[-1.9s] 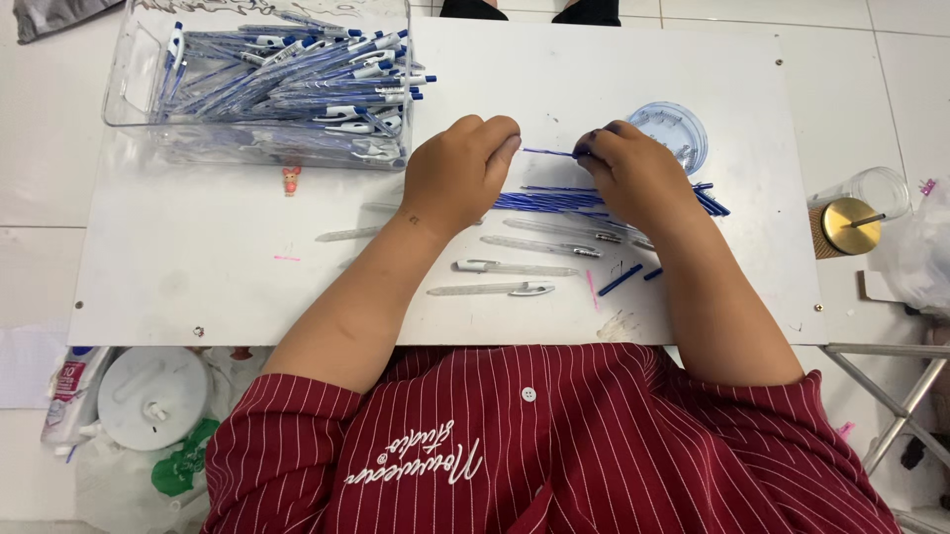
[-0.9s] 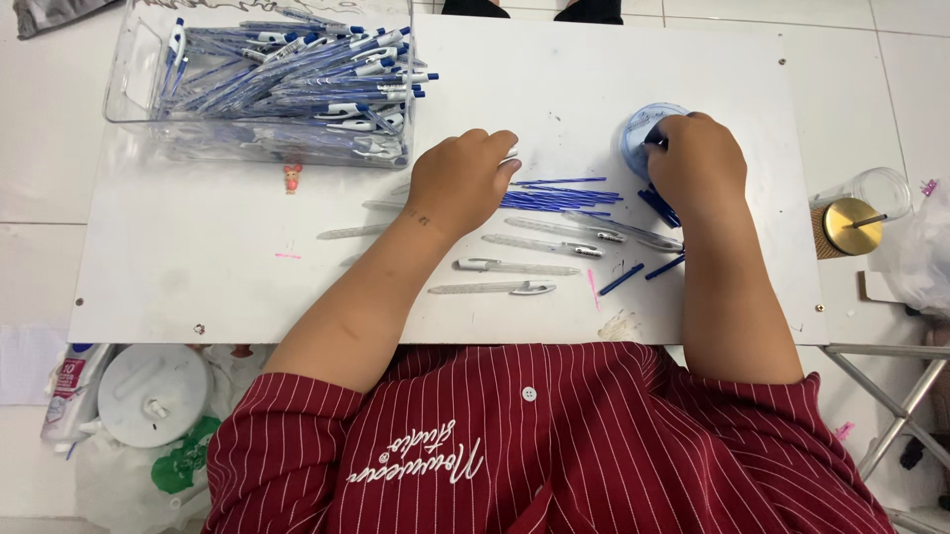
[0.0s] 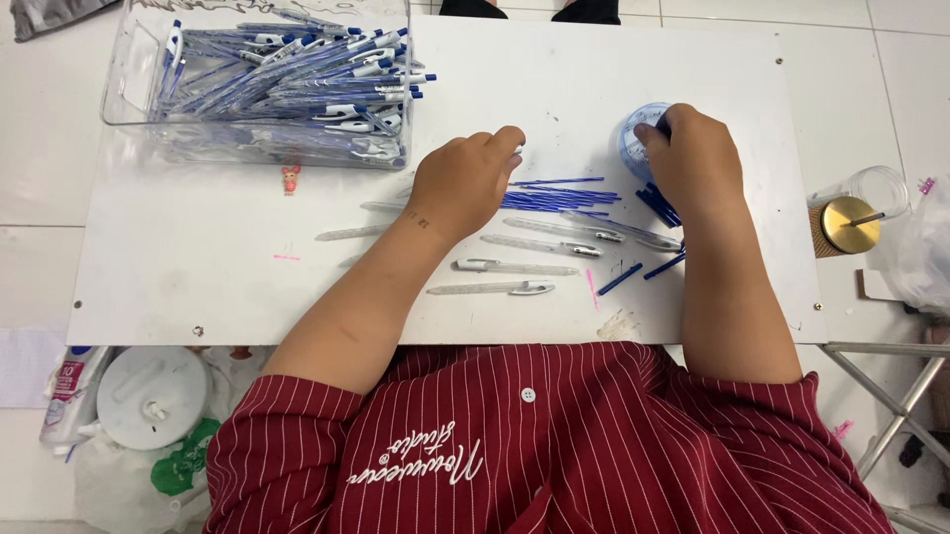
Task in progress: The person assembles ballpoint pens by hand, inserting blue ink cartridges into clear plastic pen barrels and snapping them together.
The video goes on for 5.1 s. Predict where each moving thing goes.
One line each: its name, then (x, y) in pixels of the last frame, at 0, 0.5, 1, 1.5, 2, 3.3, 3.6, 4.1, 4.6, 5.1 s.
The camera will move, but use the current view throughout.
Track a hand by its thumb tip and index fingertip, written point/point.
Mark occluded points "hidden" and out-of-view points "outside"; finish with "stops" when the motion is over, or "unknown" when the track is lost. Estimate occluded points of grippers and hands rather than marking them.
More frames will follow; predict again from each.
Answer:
clear pen barrel with white clip: (515, 151) (516, 152) (518, 154) (522, 154) (522, 153) (525, 181) (497, 117) (503, 141) (512, 155) hidden
left hand: (509, 159)/(509, 155) (509, 161)/(511, 157) (513, 160)/(518, 150) (515, 163)/(523, 147) (515, 163)/(521, 150) (542, 180)/(548, 168) (508, 120)/(510, 110) (515, 140)/(526, 125) (508, 157)/(528, 144) (508, 159)/(546, 133)
right hand: (652, 134)/(670, 130) (646, 151)/(660, 136) (661, 141)/(671, 127) (666, 127)/(658, 129) (654, 135)/(663, 132) (560, 169)/(557, 159) (610, 128)/(605, 111) (539, 220)/(529, 198) (551, 212)/(547, 199) (570, 171)/(572, 163)

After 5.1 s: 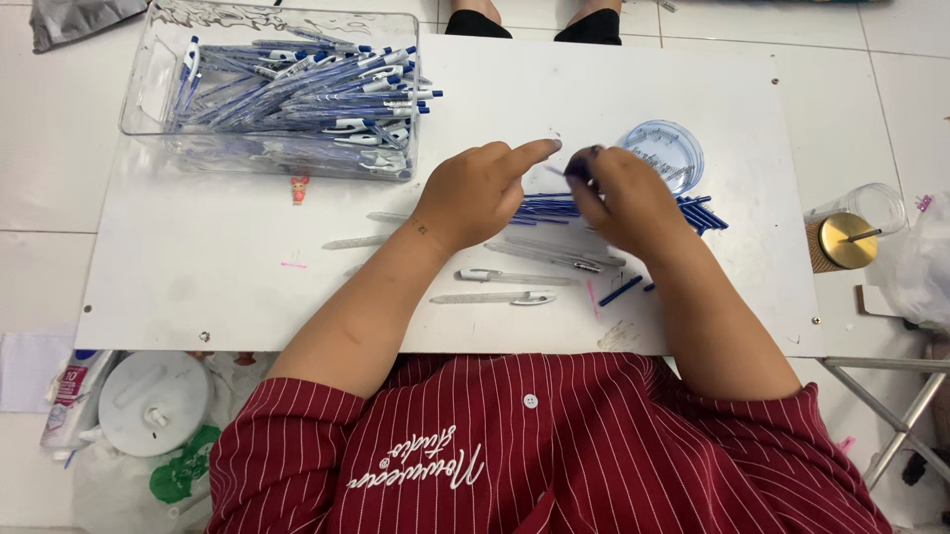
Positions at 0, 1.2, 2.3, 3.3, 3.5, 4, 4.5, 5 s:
clear pen barrel with white clip: hidden (527, 170) (526, 171) (519, 143) (493, 126) (506, 150) (513, 157) (529, 178)
left hand: (511, 171)/(548, 147) (529, 173)/(542, 158) (528, 172)/(533, 163) (528, 149)/(531, 124) (493, 135)/(505, 96) (499, 155)/(515, 136) (505, 163)/(523, 148) (528, 177)/(549, 162)
right hand: (571, 184)/(573, 176) (581, 168)/(570, 159) (578, 165)/(569, 164) (655, 132)/(659, 108) (639, 137)/(640, 113) (646, 217)/(646, 196) (653, 223)/(650, 193) (600, 174)/(601, 153)

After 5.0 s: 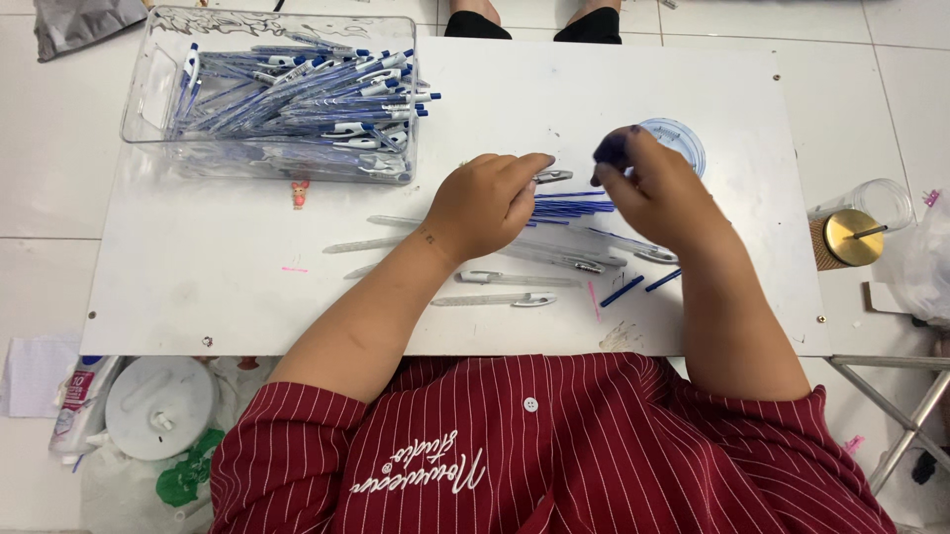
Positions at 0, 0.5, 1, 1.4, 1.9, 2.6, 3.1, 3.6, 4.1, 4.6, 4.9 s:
clear pen barrel with white clip: (527, 179) (532, 181) (541, 184) (530, 173) (531, 177) (526, 173) (393, 77) (373, 99) stops
blue pen plunger: (601, 169) (587, 176) (594, 174) (586, 157) (580, 166) (581, 161) (443, 68) (409, 52) stops
clear pen barrel with white clip: (382, 243) (382, 243) (382, 243) (382, 243) (382, 243) (382, 243) (382, 243) (382, 243) (401, 243) (449, 238) (462, 241)
clear pen barrel with white clip: (410, 224) (410, 224) (410, 224) (410, 224) (410, 224) (410, 224) (410, 224) (410, 224) (410, 224) (436, 207) (406, 203)
clear pen barrel with white clip: hidden hidden hidden hidden hidden hidden (411, 257) (413, 257) (414, 257) (466, 248) (469, 248)
left hand: (527, 179)/(547, 164) (534, 178)/(556, 160) (535, 184)/(559, 165) (527, 172)/(549, 157) (531, 177)/(548, 165) (540, 177)/(536, 160) (410, 83)/(397, 68) (526, 222)/(527, 191) (403, 271)/(408, 241) (453, 244)/(463, 240) (460, 245)/(467, 235)
right hand: (598, 175)/(599, 154) (579, 182)/(585, 167) (594, 162)/(594, 139) (599, 157)/(601, 154) (582, 164)/(581, 169) (589, 155)/(584, 160) (662, 111)/(667, 112) (633, 133)/(629, 130) (661, 149)/(666, 130) (660, 178)/(662, 158) (661, 173)/(661, 158)

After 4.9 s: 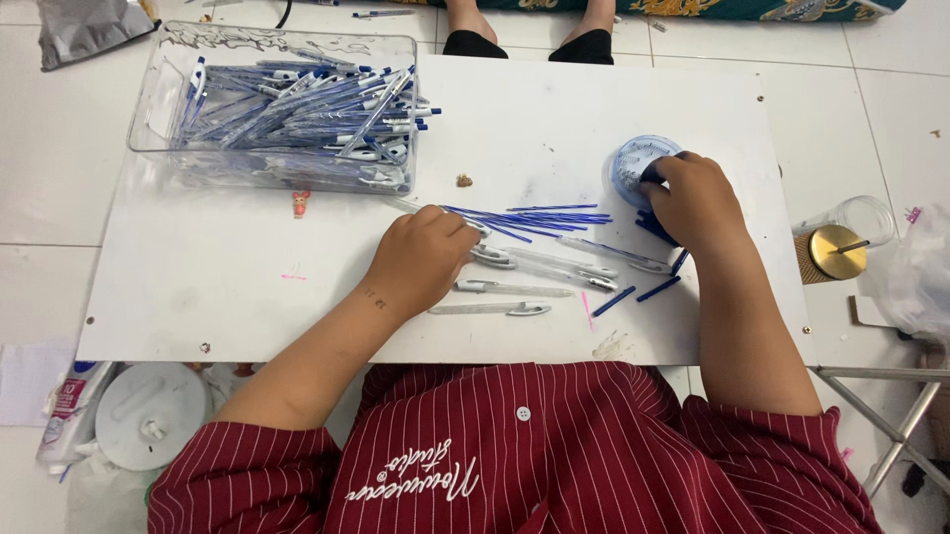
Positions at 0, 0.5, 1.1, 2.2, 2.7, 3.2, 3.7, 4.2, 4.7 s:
clear pen barrel with white clip: (463, 249) (491, 238) (515, 172) (523, 200) (511, 178) (502, 176) (504, 175) (506, 173) (518, 177)
left hand: (459, 256)/(466, 246) (481, 244)/(489, 230) (522, 174)/(544, 150) (529, 206)/(542, 192) (527, 182)/(531, 165) (521, 179)/(523, 162) (506, 170)/(522, 161) stops
right hand: (654, 188)/(654, 174) (652, 197)/(651, 177) (644, 175)/(645, 160) (551, 203)/(551, 192) (550, 225)/(556, 200) (548, 231)/(545, 214) (599, 163)/(589, 162) (590, 167)/(580, 166) (607, 155)/(600, 154)

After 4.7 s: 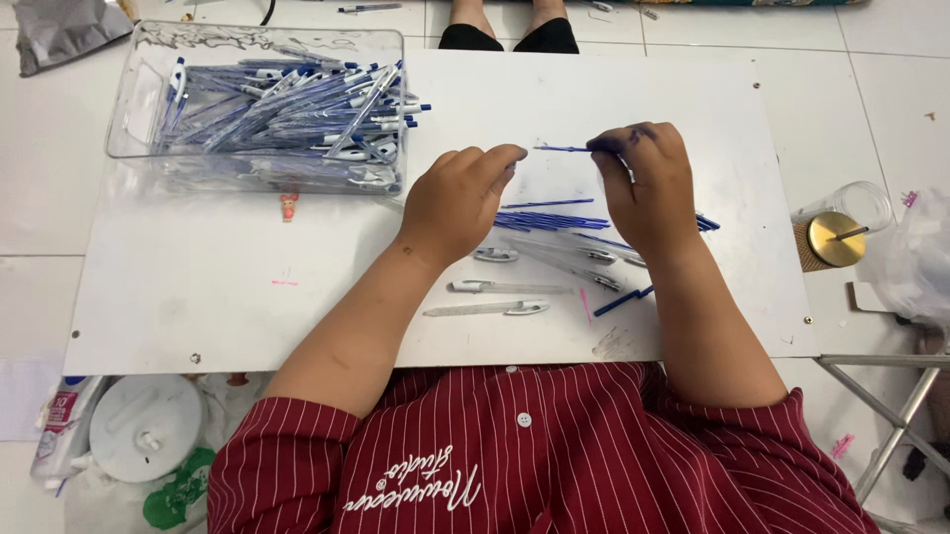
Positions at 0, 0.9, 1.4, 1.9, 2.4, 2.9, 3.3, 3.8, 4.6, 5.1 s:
clear pen barrel with white clip: (514, 176) (520, 186) (492, 157) (497, 163) (514, 180) (527, 195) (529, 195) (533, 213) (520, 190) (526, 199)
thin blue ink cartridge: (579, 150) (551, 178) (530, 130) hidden hidden hidden hidden hidden hidden hidden
blue pen plunger: hidden hidden hidden hidden (620, 212) (556, 199) (555, 188) (556, 185) (559, 180) (552, 193)
left hand: (503, 168)/(516, 161) (518, 186)/(523, 180) (492, 157)/(501, 153) (496, 160)/(497, 162) (514, 177)/(516, 180) (529, 189)/(538, 182) (529, 192)/(541, 184) (540, 219)/(537, 212) (524, 192)/(534, 178) (530, 204)/(538, 186)
right hand: (600, 148)/(592, 148) (562, 171)/(557, 169) (663, 129)/(645, 111) (654, 234)/(645, 208) (629, 234)/(626, 209) (558, 207)/(552, 190) (559, 193)/(553, 181) (552, 200)/(546, 181) (572, 173)/(574, 175) (554, 197)/(555, 189)

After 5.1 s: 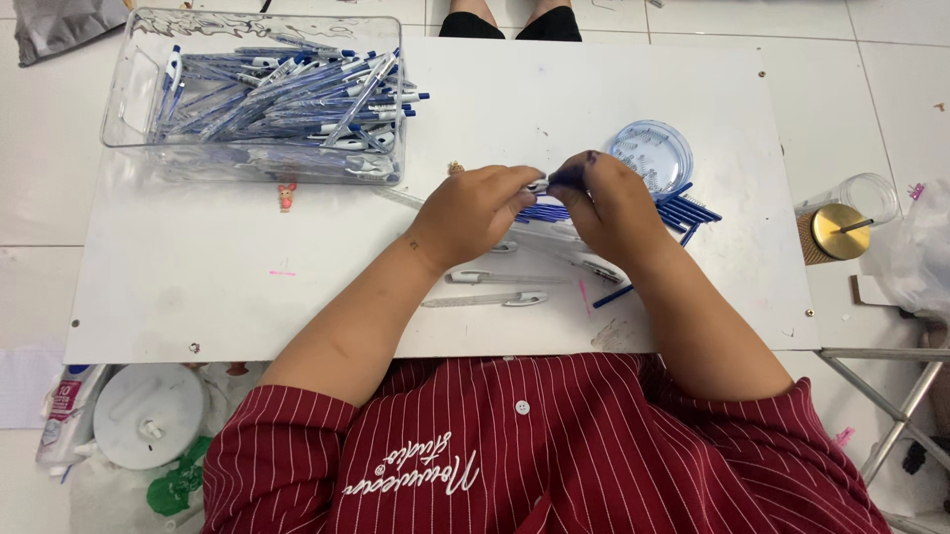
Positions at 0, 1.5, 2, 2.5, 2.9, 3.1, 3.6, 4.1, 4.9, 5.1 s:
clear pen barrel with white clip: (411, 202) (411, 202) (446, 207) (489, 195) (517, 182) (525, 179) (526, 179) (494, 142) (501, 161) (502, 164)
left hand: (531, 192)/(539, 174) (375, 92)/(370, 67) (446, 221)/(447, 213) (484, 199)/(487, 189) (514, 187)/(530, 164) (517, 182)/(535, 164) (519, 182)/(534, 168) (493, 146)/(500, 125) (505, 168)/(507, 149) (508, 171)/(511, 146)
right hand: (555, 186)/(557, 177) (636, 117)/(630, 119) (676, 136)/(678, 131) (655, 159)/(662, 140) (589, 153)/(588, 142) (557, 179)/(550, 172) (564, 172)/(562, 162) (609, 171)/(613, 154) (618, 218)/(612, 194) (592, 190)/(590, 164)

